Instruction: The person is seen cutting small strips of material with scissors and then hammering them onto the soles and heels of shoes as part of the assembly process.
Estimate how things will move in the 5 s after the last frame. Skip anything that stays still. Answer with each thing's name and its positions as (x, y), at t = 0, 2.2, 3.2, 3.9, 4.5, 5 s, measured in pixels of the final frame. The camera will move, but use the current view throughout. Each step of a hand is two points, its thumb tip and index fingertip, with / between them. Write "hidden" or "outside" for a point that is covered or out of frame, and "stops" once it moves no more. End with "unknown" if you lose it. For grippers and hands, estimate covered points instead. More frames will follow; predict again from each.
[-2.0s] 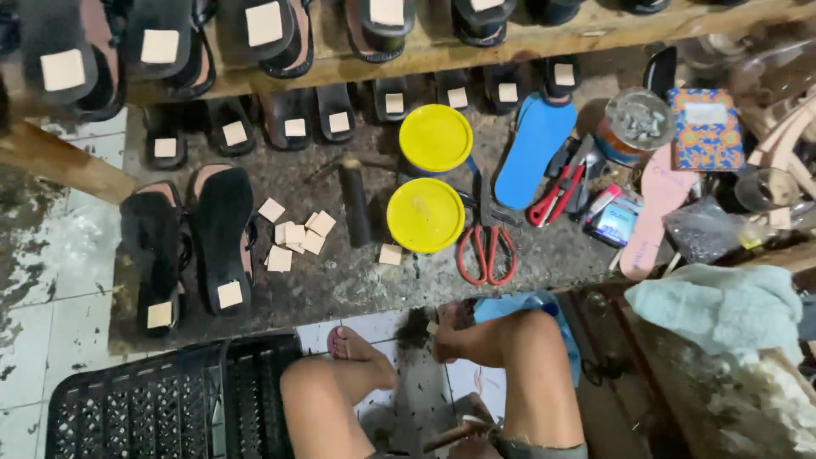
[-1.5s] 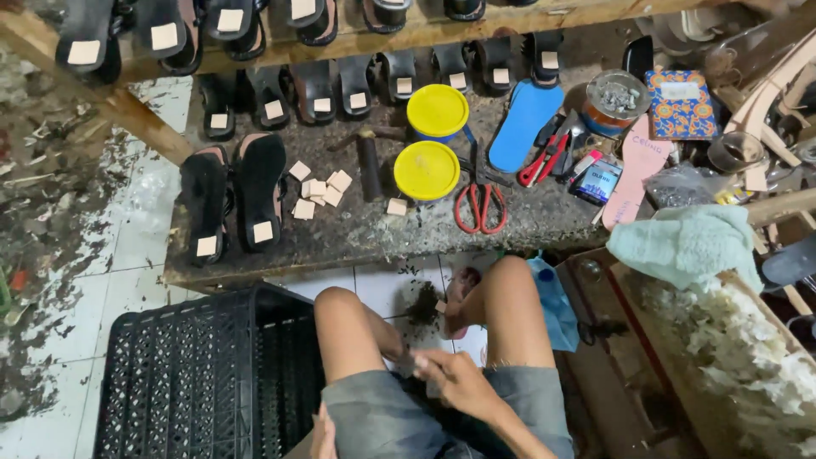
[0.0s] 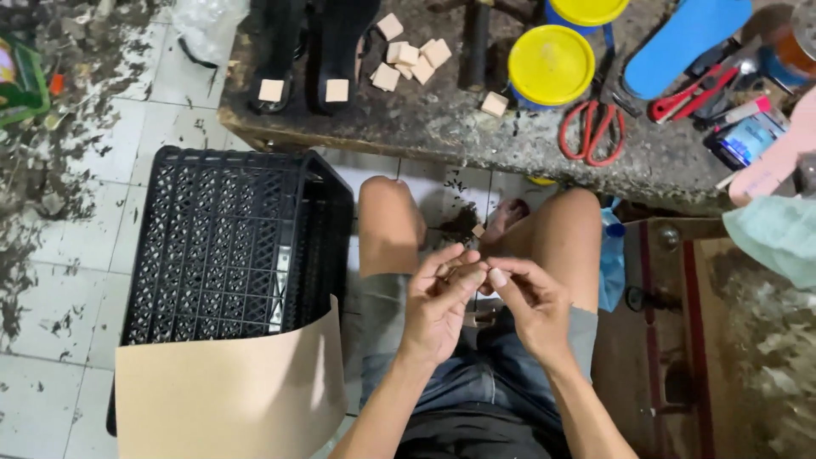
left hand: (472, 283)/(459, 246) (493, 237)/(506, 192) (557, 294)/(564, 287) (500, 286)/(503, 277) (540, 288)/(548, 277) (529, 291)/(534, 288)
right hand: (491, 275)/(489, 259) (487, 306)/(473, 248) (564, 301)/(549, 305) (545, 307)/(520, 285) (629, 320)/(540, 250) (563, 335)/(526, 258)

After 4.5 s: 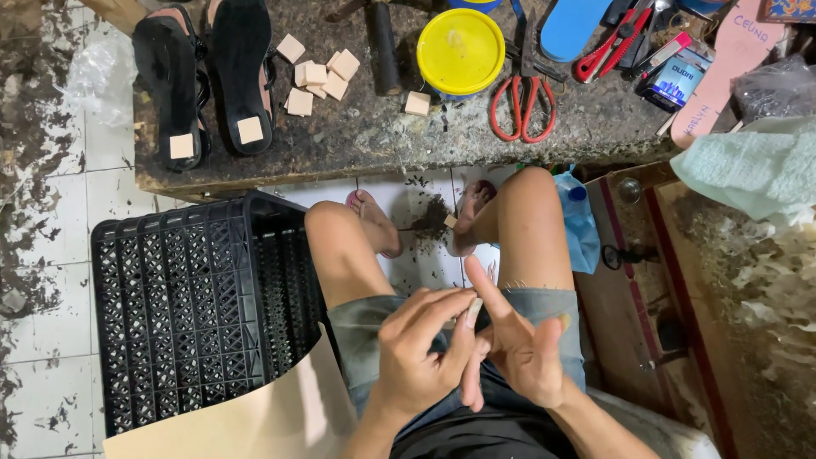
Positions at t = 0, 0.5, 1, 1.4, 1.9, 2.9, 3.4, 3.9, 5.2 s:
left hand: (466, 311)/(472, 297) (460, 312)/(463, 310) (433, 302)/(434, 291) (438, 284)/(437, 261) (484, 318)/(489, 307) (397, 290)/(374, 222) (443, 270)/(411, 193) (429, 245)/(428, 205) (456, 198)/(460, 221)
right hand: (557, 328)/(467, 262) (502, 352)/(462, 268) (582, 289)/(498, 235) (563, 284)/(495, 234) (577, 266)/(538, 217) (421, 387)/(405, 301) unknown

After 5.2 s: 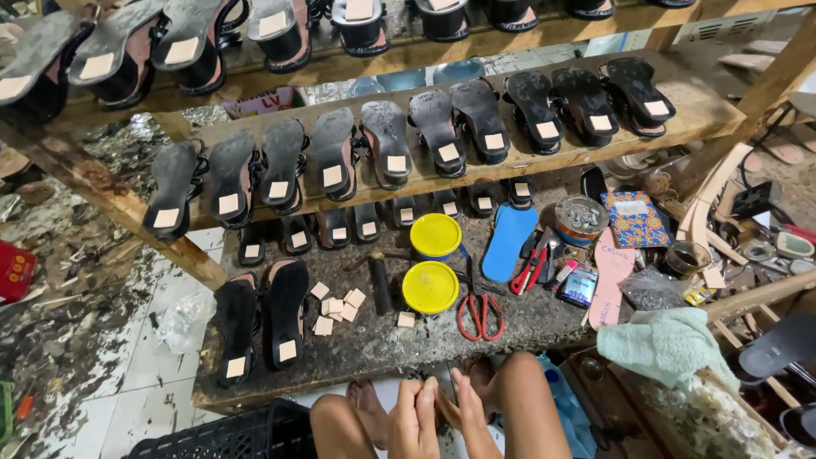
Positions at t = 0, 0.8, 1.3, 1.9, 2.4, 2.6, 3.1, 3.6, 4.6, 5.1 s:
left hand: (426, 388)/(433, 403) (382, 375)/(396, 414) (388, 362)/(377, 329) (406, 391)/(409, 344) (411, 383)/(411, 377) (424, 382)/(427, 365) (437, 404)/(448, 374) (537, 387)/(546, 380) (599, 346)/(597, 347) (658, 275)/(660, 275)
right hand: (465, 404)/(460, 372) (506, 381)/(461, 341) (398, 447)/(395, 377) (414, 402)/(395, 388) (415, 383)/(412, 375) (433, 377)/(429, 378) (445, 393)/(436, 398) (557, 398)/(538, 392) (627, 305)/(616, 300) (671, 204)/(681, 199)

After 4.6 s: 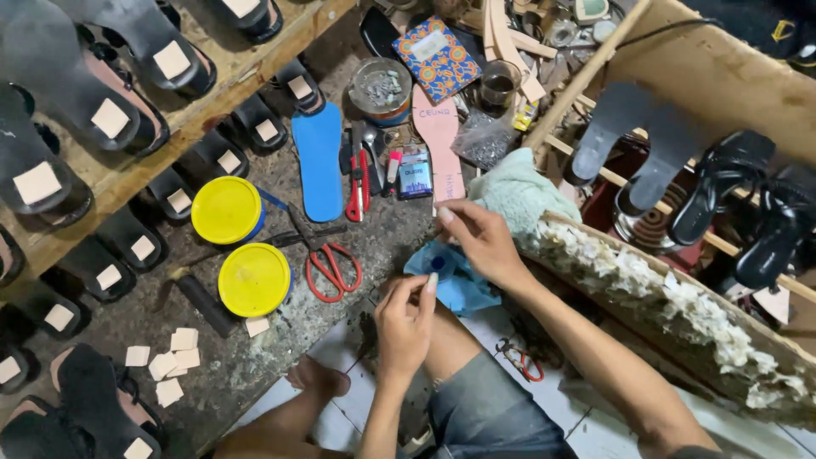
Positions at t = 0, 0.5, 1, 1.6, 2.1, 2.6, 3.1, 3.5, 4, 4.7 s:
long beige strip: (500, 32) (500, 32) outside (369, 124) (335, 307) (338, 366) (335, 415) (252, 437) (213, 414) outside
medium beige strip: hidden hidden hidden hidden hidden hidden hidden hidden (236, 457) outside
small beige square piece: (258, 325) (258, 325) (258, 325) (258, 325) (258, 325) (258, 325) (258, 325) (258, 325) (258, 325) (241, 338)
thin yellow rubber band: hidden hidden hidden hidden (324, 351) (327, 417) hidden hidden hidden hidden
left hand: (433, 283)/(434, 279) (469, 145)/(473, 140) (439, 153)/(444, 148) (340, 192)/(360, 179) (336, 355)/(334, 330) (333, 422)/(330, 391) (312, 427)/(311, 400) (248, 445)/(246, 444) (198, 435)/(207, 421) outside
right hand: (444, 215)/(434, 209) (457, 31)/(466, 17) (475, 13)/outside (370, 128)/(344, 127) (336, 360)/(325, 346) (342, 421)/(333, 410) outside outside (332, 244)/(330, 236) (252, 358)/(213, 351)

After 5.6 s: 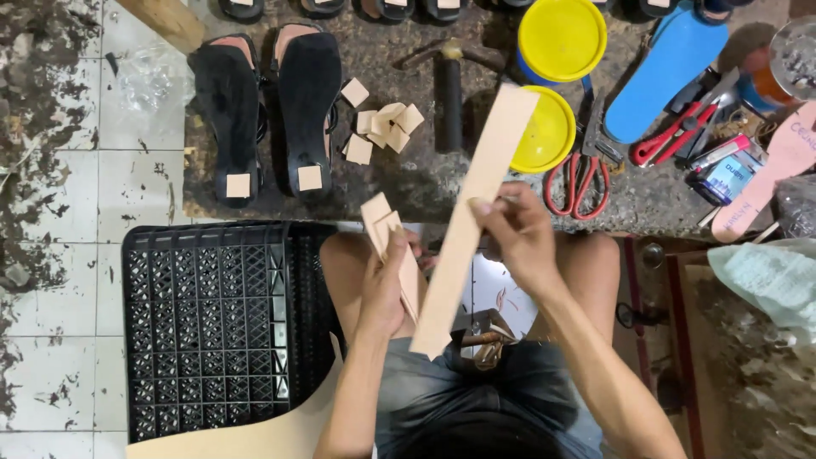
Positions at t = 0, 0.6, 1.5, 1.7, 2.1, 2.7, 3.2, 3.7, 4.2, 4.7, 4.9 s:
long beige strip: (472, 219) (524, 150) (516, 113) stops
medium beige strip: (403, 274) (442, 300) (415, 196) (425, 171) stops
short beige strip: (402, 261) (442, 269) (545, 253) (545, 249) (506, 260) (535, 282) (659, 256) (558, 293) (546, 289) (555, 293) (555, 293)
short beige strip: hidden hidden (537, 255) (537, 251) (497, 264) (526, 285) (512, 303) (519, 283) (525, 289) stops
left hand: (399, 236)/(416, 238) (411, 218)/(457, 226) (420, 150)/(398, 139) (434, 155)/(410, 140) (510, 283)/(498, 279) (530, 341)/(527, 309) (503, 362)/(500, 316) (518, 348)/(514, 306) (522, 344)/(519, 299) stops
right hand: (475, 202)/(480, 192) (540, 133)/(549, 112) (578, 278)/(532, 256) (561, 272)/(540, 256) (527, 332)/(541, 297) (553, 358)/(551, 338) (725, 309)/(709, 306) (565, 374)/(564, 368) (568, 370)/(570, 365) (565, 368)/(563, 366) (568, 371)/(563, 370)

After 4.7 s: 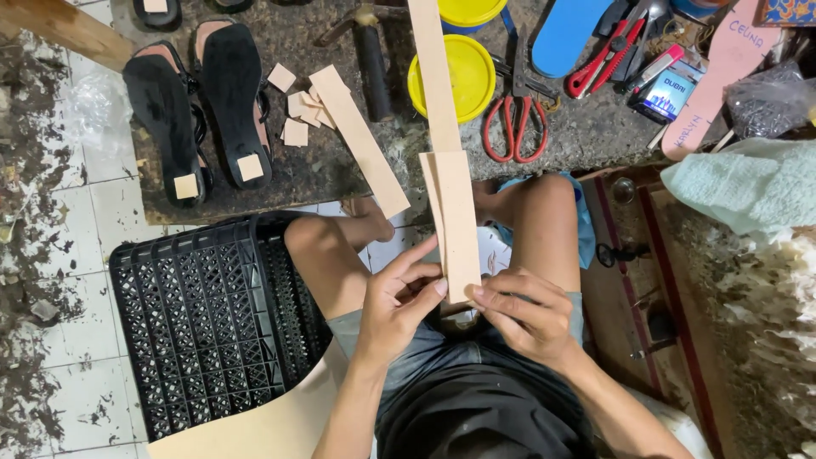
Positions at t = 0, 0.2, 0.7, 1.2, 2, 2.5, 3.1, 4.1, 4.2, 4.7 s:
red-handled scissors: (515, 106) (515, 106) (515, 106) (515, 106) (515, 106) (515, 106) (532, 101) (570, 207) (562, 222) (539, 229)
short beige strip: (458, 226) (458, 226) (450, 228) (448, 227) (479, 256) (478, 231) (440, 167) (475, 182) (472, 170) (516, 157)
short beige strip: (439, 227) (439, 227) (447, 230) (444, 229) (474, 254) (478, 233) (439, 169) (474, 183) (471, 164) (515, 152)
left hand: (444, 285)/(435, 237) (445, 284)/(437, 238) (446, 285)/(438, 240) (445, 286)/(437, 240) (464, 296)/(459, 269) (449, 260)/(446, 240) (440, 210)/(431, 199) (490, 186)/(484, 171) (476, 170)/(474, 158) (522, 165)/(509, 156)
right hand: (477, 295)/(472, 293) (480, 297)/(472, 296) (481, 295)/(475, 293) (476, 294)/(472, 290) (498, 251)/(498, 231) (497, 227)/(504, 213) (536, 127)/(552, 103) (549, 212)/(574, 203) (546, 226)/(568, 220) (534, 233)/(520, 227)

